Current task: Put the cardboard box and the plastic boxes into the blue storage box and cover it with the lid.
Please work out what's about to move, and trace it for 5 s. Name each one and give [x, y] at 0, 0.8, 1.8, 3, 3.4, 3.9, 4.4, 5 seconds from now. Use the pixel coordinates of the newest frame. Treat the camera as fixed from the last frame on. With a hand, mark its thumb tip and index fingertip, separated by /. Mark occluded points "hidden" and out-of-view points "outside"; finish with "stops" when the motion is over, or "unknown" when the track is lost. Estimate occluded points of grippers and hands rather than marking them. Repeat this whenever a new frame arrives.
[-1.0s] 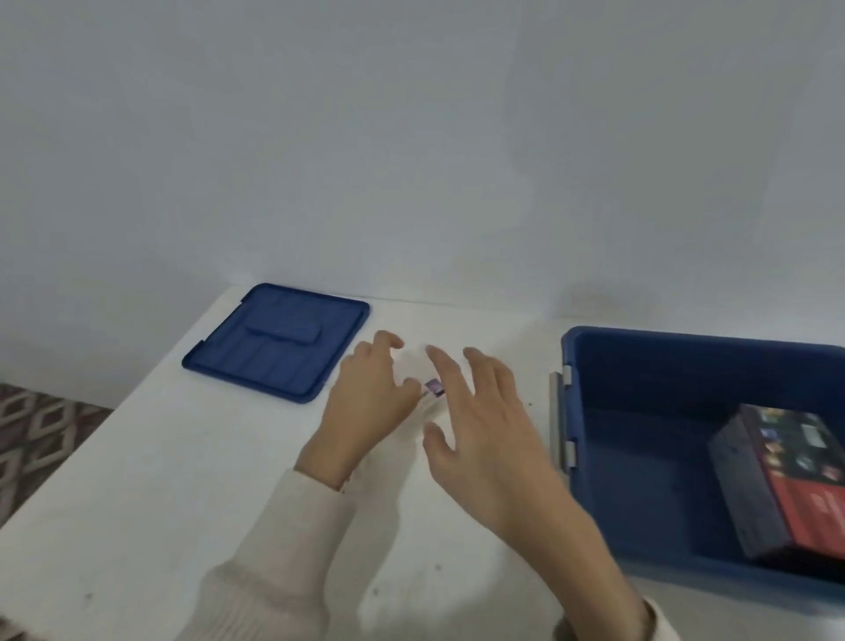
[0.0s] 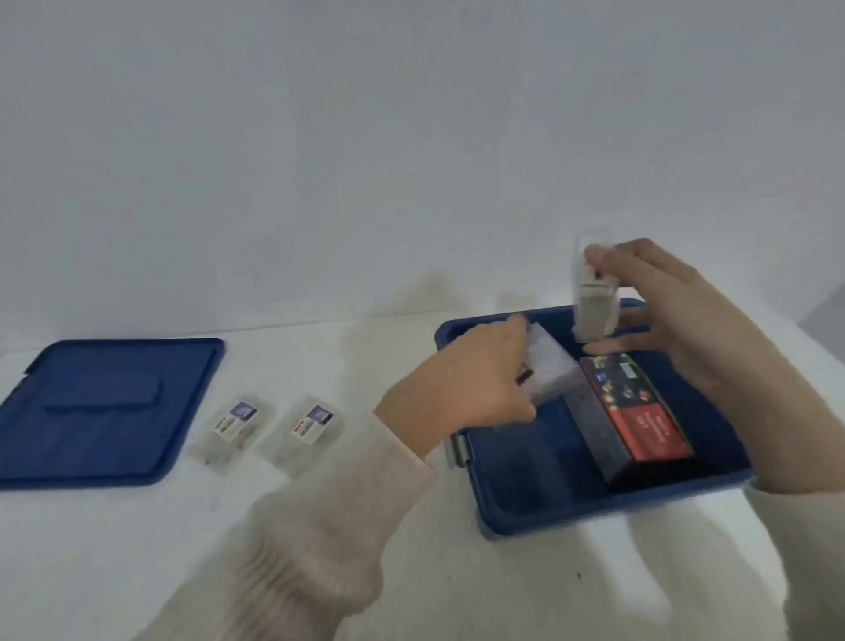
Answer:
small clear plastic box with label: [544, 363] [507, 405] [501, 403] hidden hidden [426, 397] stops
small clear plastic box with label: [595, 288] [568, 403] [567, 400] hidden [568, 391] stops
small clear plastic box with label: [230, 432] [230, 432] [230, 432] [314, 323] [561, 429] [534, 465] [451, 454] [451, 454]
small clear plastic box with label: [302, 435] [302, 435] [302, 435] [366, 358] [618, 357] [600, 451] [587, 468] [517, 445]
left hand: [530, 403]/[526, 333] [502, 388]/[499, 373] [507, 378]/[515, 371] [339, 343]/[335, 257] [551, 452]/[560, 386] [509, 454]/[503, 437] [498, 354]/[504, 306] [365, 313]/[354, 297]
right hand: [584, 249]/[581, 271] [547, 420]/[521, 383] [564, 381]/[552, 393] [351, 395]/[356, 293] [629, 405]/[605, 333] [606, 480]/[553, 427] [591, 474]/[539, 450] [450, 391]/[427, 359]

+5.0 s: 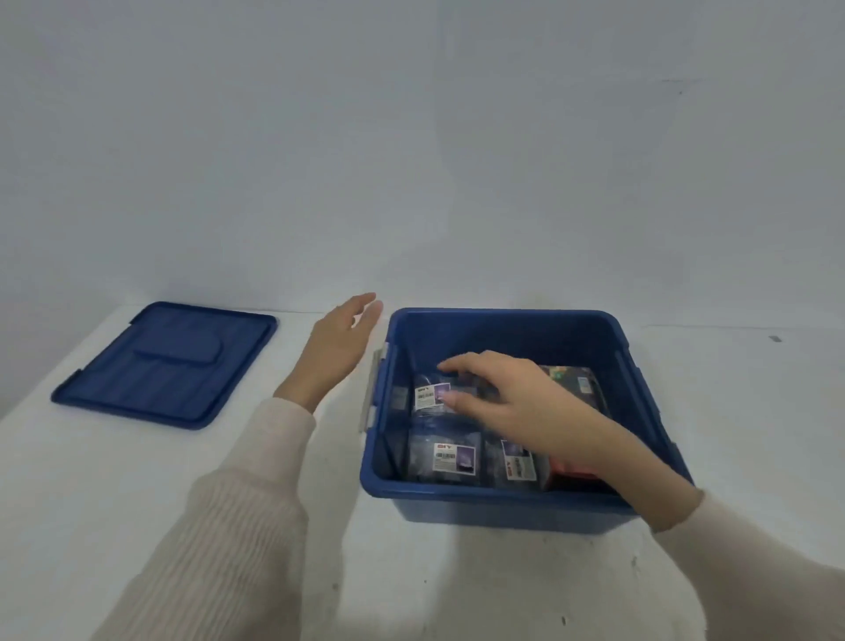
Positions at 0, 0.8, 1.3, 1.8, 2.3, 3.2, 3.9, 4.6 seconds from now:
blue plastic lid with handle: [169, 362] [206, 343] [359, 150] [487, 304] [527, 375] [502, 377] stops
left hand: [382, 308]/[379, 292] [222, 320]/[223, 315] [214, 97]/[239, 79] [372, 278]/[370, 253] [376, 362]/[378, 376] [376, 353]/[375, 379] [376, 356]/[384, 363] [375, 345]/[383, 362]
right hand: [439, 393]/[427, 359] [386, 368]/[387, 343] [531, 213]/[547, 190] [617, 301]/[596, 299] [637, 348]/[627, 334] [602, 366]/[596, 374] stops

